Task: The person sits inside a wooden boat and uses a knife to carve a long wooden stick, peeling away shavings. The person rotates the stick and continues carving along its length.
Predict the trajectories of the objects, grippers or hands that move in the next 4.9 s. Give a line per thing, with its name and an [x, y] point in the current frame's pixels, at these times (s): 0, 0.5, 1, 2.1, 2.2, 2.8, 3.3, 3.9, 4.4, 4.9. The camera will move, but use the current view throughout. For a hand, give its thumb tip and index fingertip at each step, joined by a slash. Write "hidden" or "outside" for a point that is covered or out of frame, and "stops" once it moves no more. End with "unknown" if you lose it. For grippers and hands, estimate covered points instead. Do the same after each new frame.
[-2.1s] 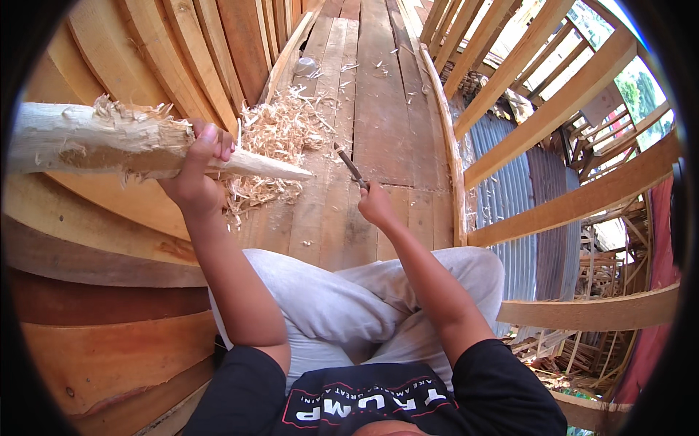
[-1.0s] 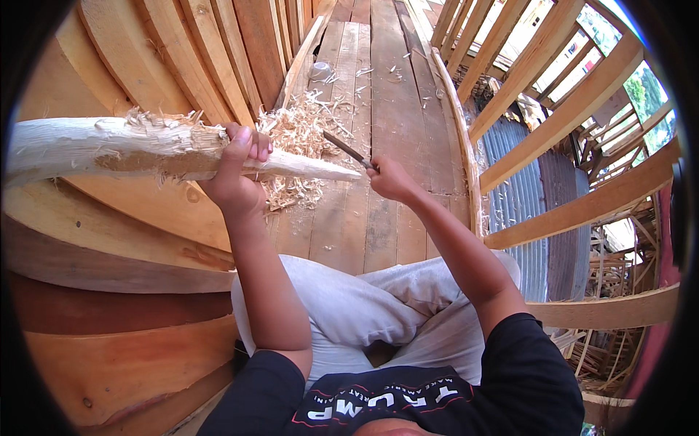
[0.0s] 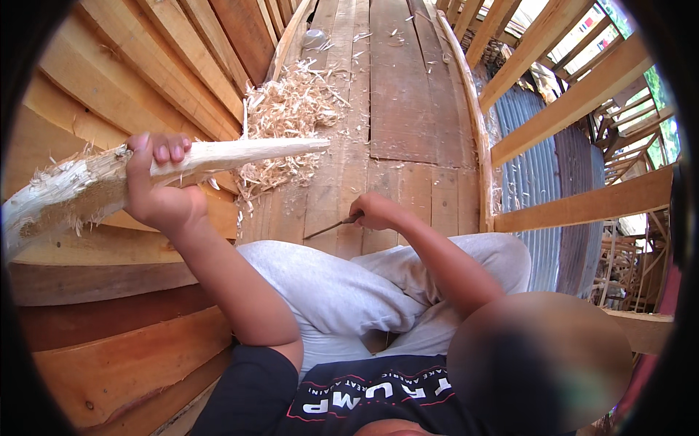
long tapered wooden stick: [153, 170] [142, 177] [139, 178] [145, 173] [143, 176] [149, 173] [160, 164] [161, 160] [160, 156] [158, 152]
thin-bladed carving knife: [339, 223] [322, 206] [325, 189] [371, 171] [376, 188] [385, 155] [386, 119] [387, 102] [365, 130] [357, 138]
left hand: [141, 141]/[143, 146] [131, 150]/[137, 156] [133, 149]/[139, 156] [141, 143]/[146, 147] [140, 143]/[146, 148] [137, 145]/[141, 151] [149, 137]/[155, 142] [157, 132]/[165, 136] [167, 130]/[172, 135] [172, 124]/[177, 129]
right hand: [360, 216]/[357, 209] [342, 204]/[337, 200] [346, 197]/[342, 192] [389, 173]/[382, 166] [399, 178]/[391, 173] [404, 148]/[397, 142] [405, 121]/[400, 115] [405, 99]/[401, 95] [363, 134]/[363, 129] [357, 149]/[361, 139]

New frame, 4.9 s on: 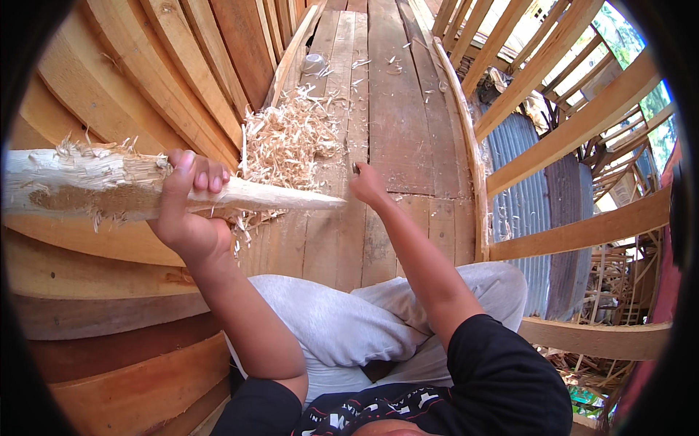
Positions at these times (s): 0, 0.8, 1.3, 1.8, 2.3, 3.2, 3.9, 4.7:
long tapered wooden stick: [164, 186] [157, 187] [184, 132] [240, 172] [292, 187] [281, 178] [284, 187] [281, 190]
thin-bladed carving knife: [356, 169] [357, 177] [389, 183] [377, 182] [358, 176] [365, 172] [368, 167] [397, 180]
left hand: [180, 157]/[185, 162] [185, 157]/[186, 161] [295, 146]/[272, 116] [319, 161]/[303, 161] [346, 191]/[329, 187] [325, 187]/[307, 183] [332, 203]/[313, 197] [331, 199]/[313, 191]
right hand: [356, 180]/[359, 169] [354, 185]/[358, 172] [394, 207]/[394, 198] [394, 178]/[385, 200] [379, 173]/[372, 194] [388, 172]/[382, 192] [393, 173]/[385, 192] [407, 180]/[404, 194]

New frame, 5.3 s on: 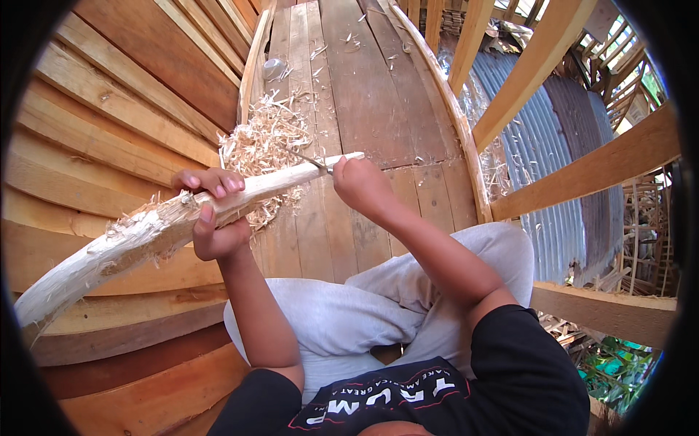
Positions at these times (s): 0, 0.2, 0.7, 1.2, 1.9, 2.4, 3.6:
thin-bladed carving knife: [317, 163] [331, 160] [294, 171] [327, 157] [325, 157] [293, 176] [330, 156]
left hand: [205, 209]/[204, 194] [216, 196]/[220, 186] [210, 210]/[210, 206] [218, 203]/[217, 197] [209, 204]/[211, 200] [215, 213]/[214, 208] [216, 208]/[215, 204]
right hand: [339, 163]/[347, 185] [354, 155]/[358, 174] [329, 168]/[339, 192] [354, 152]/[358, 173] [353, 155]/[357, 175] [342, 162]/[348, 185] [356, 157]/[360, 180]

